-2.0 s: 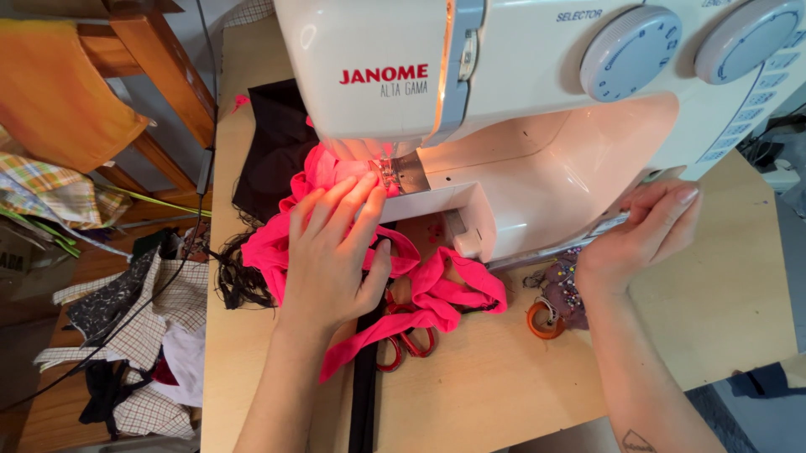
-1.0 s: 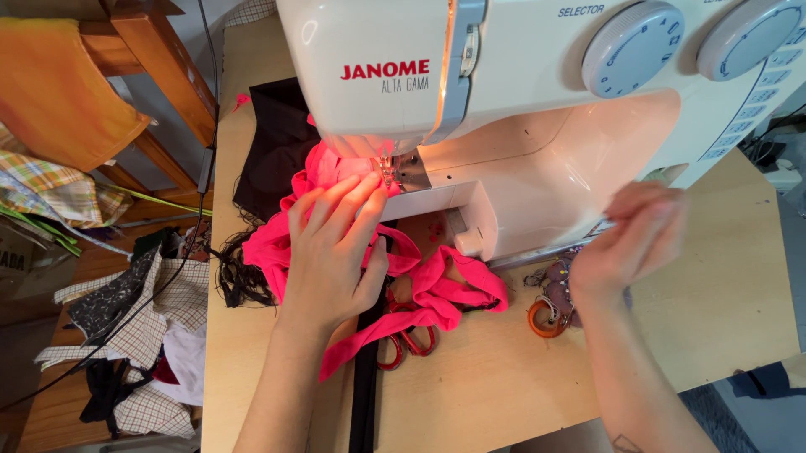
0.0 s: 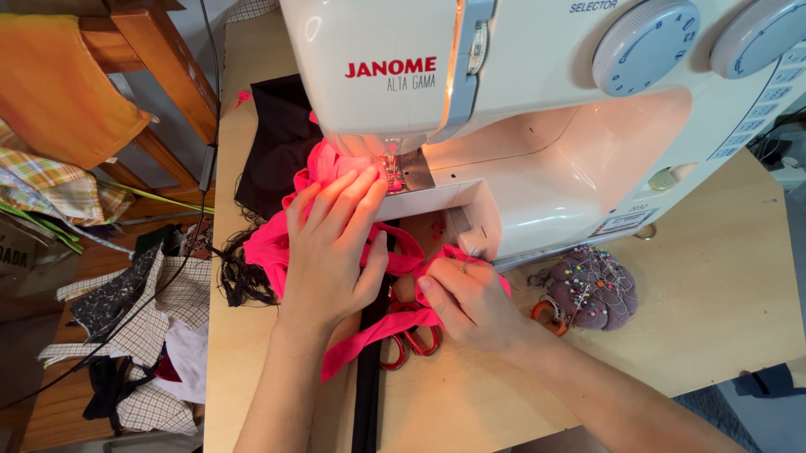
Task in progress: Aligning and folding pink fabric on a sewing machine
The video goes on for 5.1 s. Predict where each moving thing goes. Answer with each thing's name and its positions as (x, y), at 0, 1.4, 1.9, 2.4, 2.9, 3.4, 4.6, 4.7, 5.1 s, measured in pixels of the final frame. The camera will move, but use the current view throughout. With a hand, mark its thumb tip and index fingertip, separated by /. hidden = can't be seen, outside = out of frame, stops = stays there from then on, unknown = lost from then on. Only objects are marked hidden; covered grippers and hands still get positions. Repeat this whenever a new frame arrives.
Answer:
bright pink fabric garment with straps: (390, 245) (391, 250) (384, 251) (373, 244) (379, 251) (386, 252) (392, 216) stops
left hand: (382, 234)/(387, 184) (376, 229)/(391, 181) (372, 222)/(384, 173) (387, 230)/(389, 190) (408, 236)/(400, 195) (382, 224)/(393, 196) (400, 233)/(381, 236) (404, 237)/(393, 240) (383, 243)/(380, 236)
right hand: (426, 276)/(441, 301) (421, 275)/(425, 290) (440, 108)/(423, 118) (445, 116)/(433, 128) (444, 111)/(432, 121) (447, 172)/(431, 188) (406, 210)/(406, 229) (412, 206)/(407, 227) (404, 229)/(403, 246)

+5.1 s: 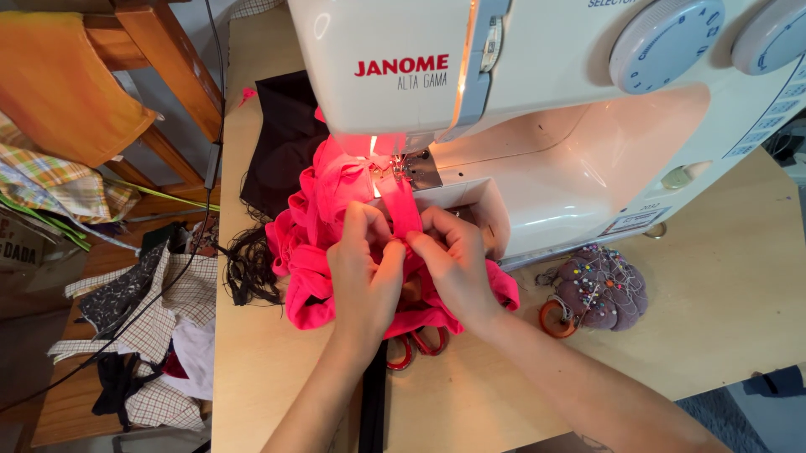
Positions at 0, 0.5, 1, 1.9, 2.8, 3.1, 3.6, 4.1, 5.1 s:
bright pink fabric garment with straps: (401, 216) (407, 236) (408, 239) (407, 224) (407, 232) stops
left hand: (390, 244)/(386, 237) (411, 221)/(420, 203) (414, 223)/(417, 204) (392, 215)/(384, 173) (389, 216)/(377, 173) stops
right hand: (410, 229)/(409, 246) (420, 248)/(426, 262) (418, 246)/(425, 257) (417, 237)/(428, 256) (415, 234)/(434, 252) (413, 234)/(429, 254) (413, 240)/(427, 256) (416, 235)/(431, 250) (421, 229)/(429, 238)

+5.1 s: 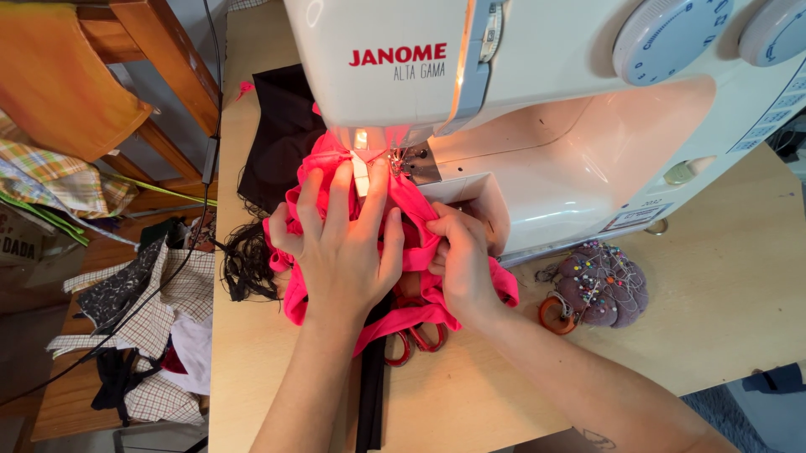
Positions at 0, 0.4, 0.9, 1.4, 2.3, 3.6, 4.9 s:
left hand: (390, 208)/(379, 166) (394, 194)/(383, 168) (409, 184)/(382, 173) (410, 180)/(378, 170) (403, 185)/(381, 165) (401, 204)/(402, 218) (420, 229)/(409, 241)
right hand: (424, 221)/(432, 230) (401, 244)/(398, 259) (424, 227)/(428, 244) (423, 223)/(432, 242) (421, 227)/(434, 247) (409, 250)/(400, 252) (432, 230)/(428, 237)

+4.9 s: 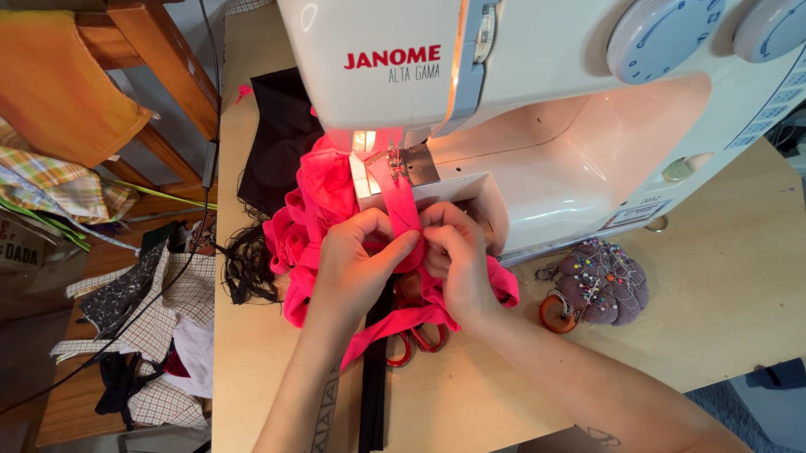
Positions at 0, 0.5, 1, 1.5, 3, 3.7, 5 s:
bright pink fabric garment with straps: (402, 216) (402, 216) (401, 213) (404, 224) (398, 230) (396, 232) (391, 233)
left hand: (415, 234)/(404, 246) (408, 233)/(378, 229) (412, 230)/(382, 231) (397, 213)/(407, 193) (331, 233)/(345, 208) (381, 217)/(406, 203) (381, 210)/(386, 196)
right hand: (427, 234)/(423, 241) (430, 223)/(426, 231) (405, 220)/(407, 227) (398, 227)/(408, 241) (406, 244)/(418, 250) (400, 245)/(412, 251) (394, 223)/(403, 250)

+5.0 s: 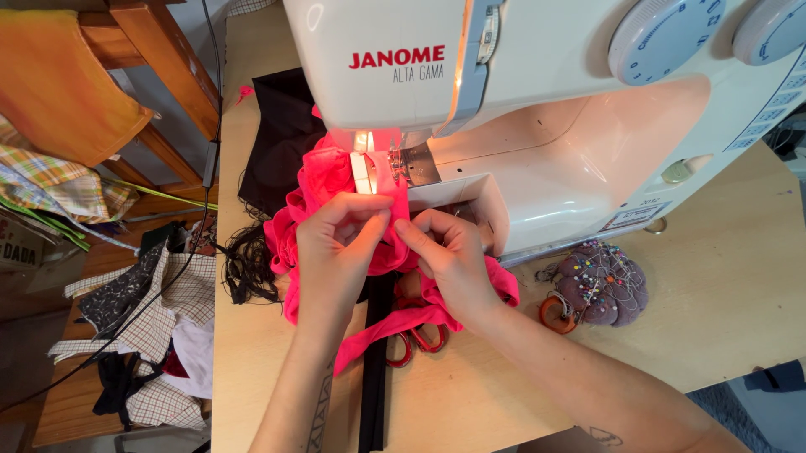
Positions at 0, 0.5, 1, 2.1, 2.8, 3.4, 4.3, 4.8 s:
bright pink fabric garment with straps: (393, 233) (389, 227) (389, 223) (404, 221) (399, 225) stops
left hand: (383, 210)/(388, 197) (379, 208)/(384, 194) (373, 207)/(379, 195) (418, 281)/(411, 277) (408, 255)/(400, 224) (397, 244)/(402, 232) (401, 229)/(398, 231) (388, 233)/(391, 231)
right hand: (395, 223)/(404, 250) (392, 223)/(399, 242) (392, 225)/(397, 243) (419, 208)/(413, 233) (409, 232)/(404, 227) (403, 248)/(407, 240) (401, 238)/(406, 240) (413, 241)/(416, 246)

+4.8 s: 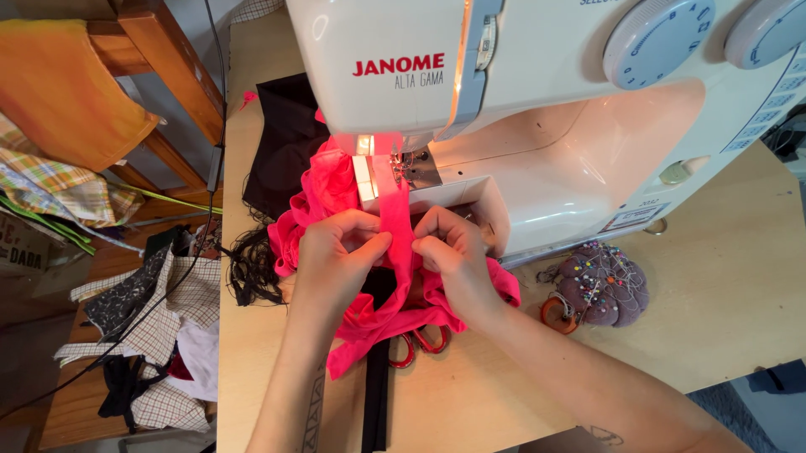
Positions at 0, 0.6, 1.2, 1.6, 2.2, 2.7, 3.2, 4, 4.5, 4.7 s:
bright pink fabric garment with straps: (398, 229) (394, 218) (394, 214) (396, 213) (389, 211) (401, 216) (392, 210) stops
left hand: (388, 237)/(391, 234) (412, 223)/(398, 243) (409, 223)/(397, 243) (407, 223)/(410, 225) (401, 219)/(396, 228) (390, 215)/(405, 235) (409, 218)/(403, 218) (410, 224)/(410, 225) stops
right hand: (413, 244)/(416, 249) (413, 251)/(415, 254) (406, 242)/(414, 252) (407, 247)/(410, 262) (401, 249)/(401, 271) (408, 238)/(412, 267) (404, 250)/(407, 287) stops

